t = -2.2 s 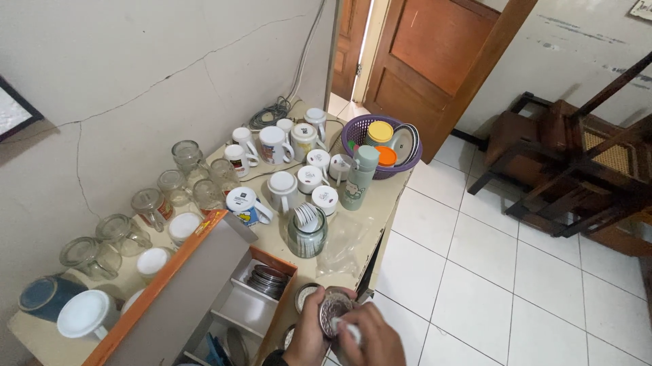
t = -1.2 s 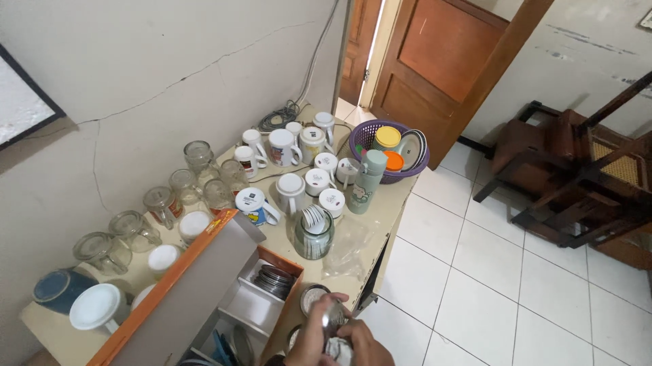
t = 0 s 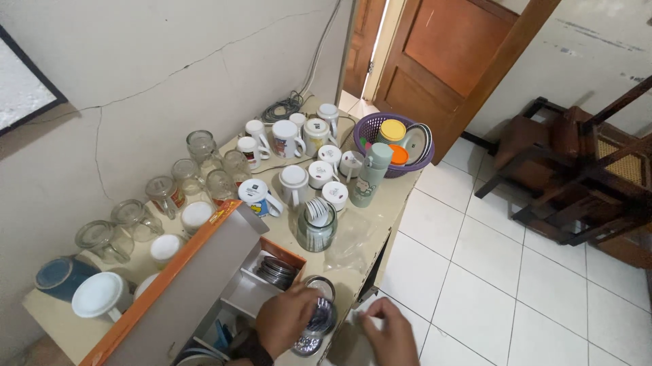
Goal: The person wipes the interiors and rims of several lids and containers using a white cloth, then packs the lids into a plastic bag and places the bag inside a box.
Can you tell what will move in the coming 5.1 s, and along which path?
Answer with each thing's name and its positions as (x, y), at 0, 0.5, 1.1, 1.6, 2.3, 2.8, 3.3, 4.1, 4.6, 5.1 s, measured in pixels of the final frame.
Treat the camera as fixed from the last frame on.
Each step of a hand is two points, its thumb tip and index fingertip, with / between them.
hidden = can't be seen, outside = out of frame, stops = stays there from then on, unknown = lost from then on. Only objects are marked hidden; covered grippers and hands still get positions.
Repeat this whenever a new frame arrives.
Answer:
white cloth: (365, 321) (372, 351) (363, 337) (375, 330) (358, 322) (376, 325) (347, 326) (382, 345) (368, 354) (369, 343)
round metal lid: (319, 315) (311, 332) (307, 329) (307, 329) (307, 329) (307, 329) (307, 329) hidden hidden hidden
round metal lid: (319, 289) (319, 289) (327, 291) (340, 286) (345, 302) (341, 301) (349, 290) (315, 336) (312, 328) (312, 328)
left hand: (311, 304)/(317, 298) (303, 318)/(310, 313) (320, 310)/(323, 279) (346, 296)/(346, 279) (325, 287)/(356, 294) (328, 280)/(337, 282) (328, 288)/(337, 294) (300, 325)/(314, 314) (300, 318)/(307, 310) (326, 314)/(325, 280)
right hand: (360, 313)/(369, 319) (370, 325)/(380, 334) (382, 343)/(372, 322) (394, 321)/(391, 306) (363, 329)/(352, 300) (379, 331)/(369, 310) (338, 325)/(340, 305) (374, 331)/(374, 324) (365, 333)/(365, 327) (365, 328)/(365, 321)

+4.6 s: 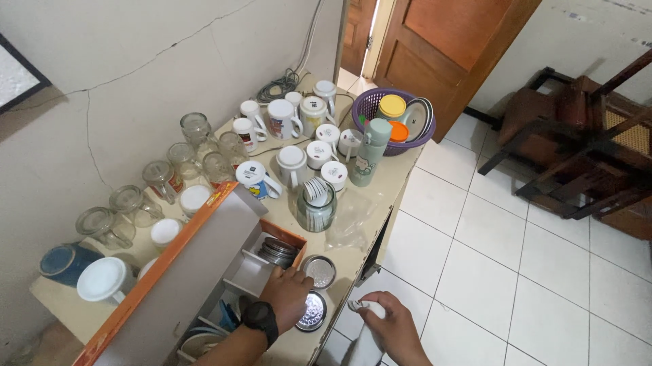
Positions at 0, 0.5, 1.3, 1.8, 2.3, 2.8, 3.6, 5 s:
white cloth: (367, 331) (367, 321) (360, 308) (359, 304) (358, 319) (367, 304) (374, 324) (367, 305)
round metal lid: (319, 271) (325, 274) (350, 281) (347, 283) (351, 292) (366, 279) (311, 313) (306, 308)
round metal lid: hidden hidden (317, 273) (317, 273) (317, 273) (317, 273) (317, 273) (333, 268)
left hand: (299, 299)/(305, 291) (324, 294)/(323, 262) (343, 262)/(358, 286) (342, 264)/(366, 264) (348, 266)/(352, 283) (347, 278)/(365, 283) (308, 296)/(317, 295) (332, 260)/(343, 253)
right hand: (363, 312)/(363, 306) (364, 307)/(364, 300) (361, 276)/(369, 263) (352, 286)/(357, 274) (348, 323)/(360, 302) (360, 291)/(364, 278) (368, 303)/(375, 302) (391, 294)/(380, 274)

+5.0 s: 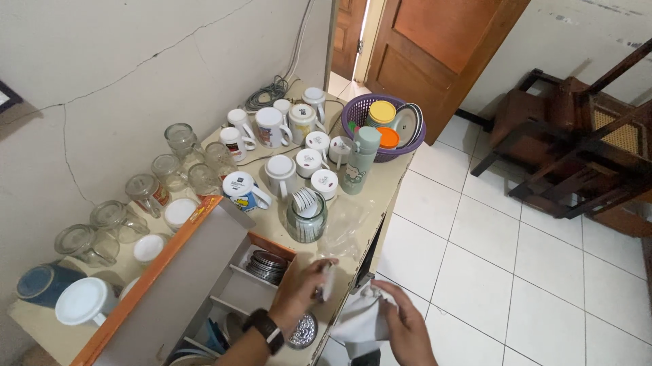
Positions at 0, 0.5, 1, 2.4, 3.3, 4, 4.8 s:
white cloth: (362, 318) (356, 309) (341, 312) (360, 301) (373, 329) (368, 317) (359, 323)
round metal lid: (325, 282) (345, 304) (344, 295) (343, 316) (298, 335) stops
round metal lid: hidden (309, 286) (309, 286) (309, 286) (309, 286) (316, 286) (336, 292)
left hand: (324, 273)/(336, 265) (334, 275)/(365, 287) (323, 273)/(353, 273) (334, 289)/(350, 290) (292, 316)/(306, 308) (314, 307)/(314, 271) (326, 271)/(352, 269)
right hand: (386, 306)/(374, 285) (349, 310)/(354, 290) (330, 324)/(338, 295) (355, 303)/(366, 286) (366, 319)/(377, 316) (360, 313)/(371, 310) (358, 299)/(362, 286)

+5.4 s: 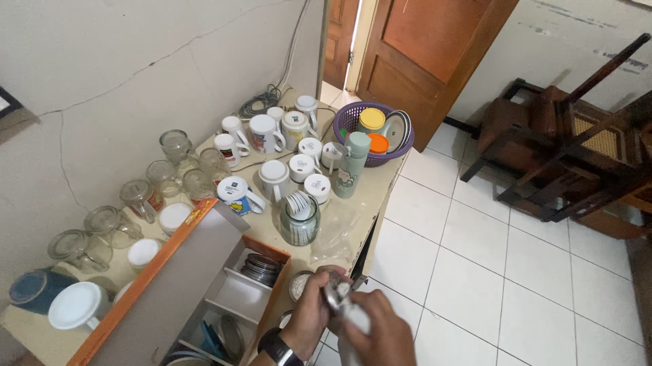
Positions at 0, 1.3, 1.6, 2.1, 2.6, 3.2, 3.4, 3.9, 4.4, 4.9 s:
white cloth: (354, 320) (332, 326) (354, 309) (357, 322) (360, 321) (367, 315) (359, 308) (354, 297) (365, 297) (361, 299)
round metal lid: (335, 292) (335, 305) (301, 317) (288, 331) (289, 323) stops
round metal lid: (301, 286) (301, 286) (301, 286) (301, 286) (310, 290) (331, 287) (346, 299) (339, 294) (351, 296) (339, 288)
left hand: (321, 271)/(342, 273) (323, 291)/(327, 287) (304, 302)/(310, 297) (300, 318)/(303, 306) (309, 306)/(319, 266) (333, 276)/(338, 267) (336, 276)/(357, 285) (328, 265)/(348, 280) (335, 280)/(344, 286) (326, 283)/(335, 272)
right hand: (344, 323)/(353, 296) (328, 334)/(324, 311) (355, 317)/(360, 308) (351, 323)/(359, 315) (351, 320)/(358, 317) (360, 305)/(364, 304) (360, 287)/(364, 280) (347, 291)/(352, 281) (359, 295)/(365, 287) (357, 299)/(360, 285)

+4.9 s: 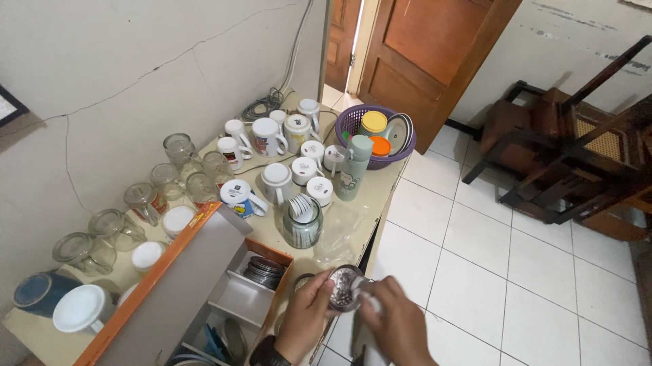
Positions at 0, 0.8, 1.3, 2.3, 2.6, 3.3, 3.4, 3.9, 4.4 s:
white cloth: (366, 300) (382, 318) (379, 325) (379, 298) (345, 314) (354, 315) (367, 305) (358, 294) (374, 301)
round metal lid: (344, 288) (298, 328) stops
round metal lid: (303, 285) (303, 285) (317, 290) (356, 306) (343, 287) (342, 295) (338, 288) (347, 297) (311, 299)
left hand: (331, 283)/(340, 273) (300, 321)/(304, 310) (314, 305)/(316, 270) (340, 278)/(368, 290) (322, 267)/(357, 276) (332, 271)/(346, 267) (326, 270)/(338, 273) (332, 296)/(340, 284) (306, 283)/(307, 279)
right hand: (362, 300)/(364, 286) (376, 314)/(382, 309) (372, 322)/(375, 318) (367, 291)/(373, 280) (338, 323)/(339, 306) (337, 319)/(354, 295) (353, 305)/(366, 286) (353, 291)/(356, 278) (370, 300)/(377, 297)

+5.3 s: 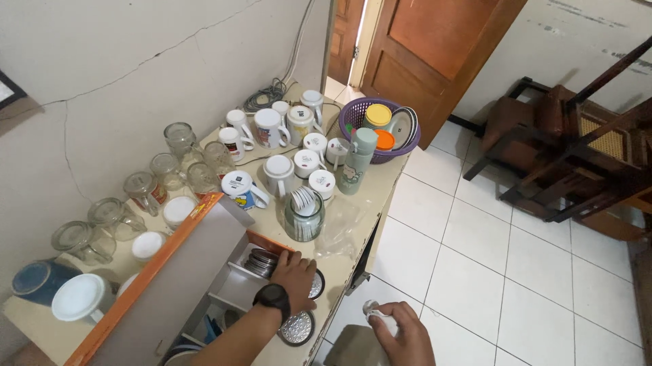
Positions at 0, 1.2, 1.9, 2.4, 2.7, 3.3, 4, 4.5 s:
white cloth: (380, 319) (344, 305) (354, 315) (379, 315) (366, 298) (373, 312) (373, 319) (375, 321)
round metal lid: (313, 284) (343, 281) (343, 299) (344, 293) (354, 297) (298, 304) (302, 329) (297, 324)
left hand: (313, 305)/(314, 260) (322, 265)/(362, 278) (339, 277)/(356, 286) (333, 284)/(338, 276) (342, 293)/(351, 275) (301, 284)/(301, 282) (298, 359)/(318, 304) (313, 297)/(317, 260)
right hand: (372, 316)/(377, 313) (334, 306)/(339, 294) (339, 329)/(352, 294) (381, 303)/(382, 289) (360, 293)/(365, 281) (365, 310)/(375, 301) (362, 317)/(369, 312) (364, 318)/(372, 315)

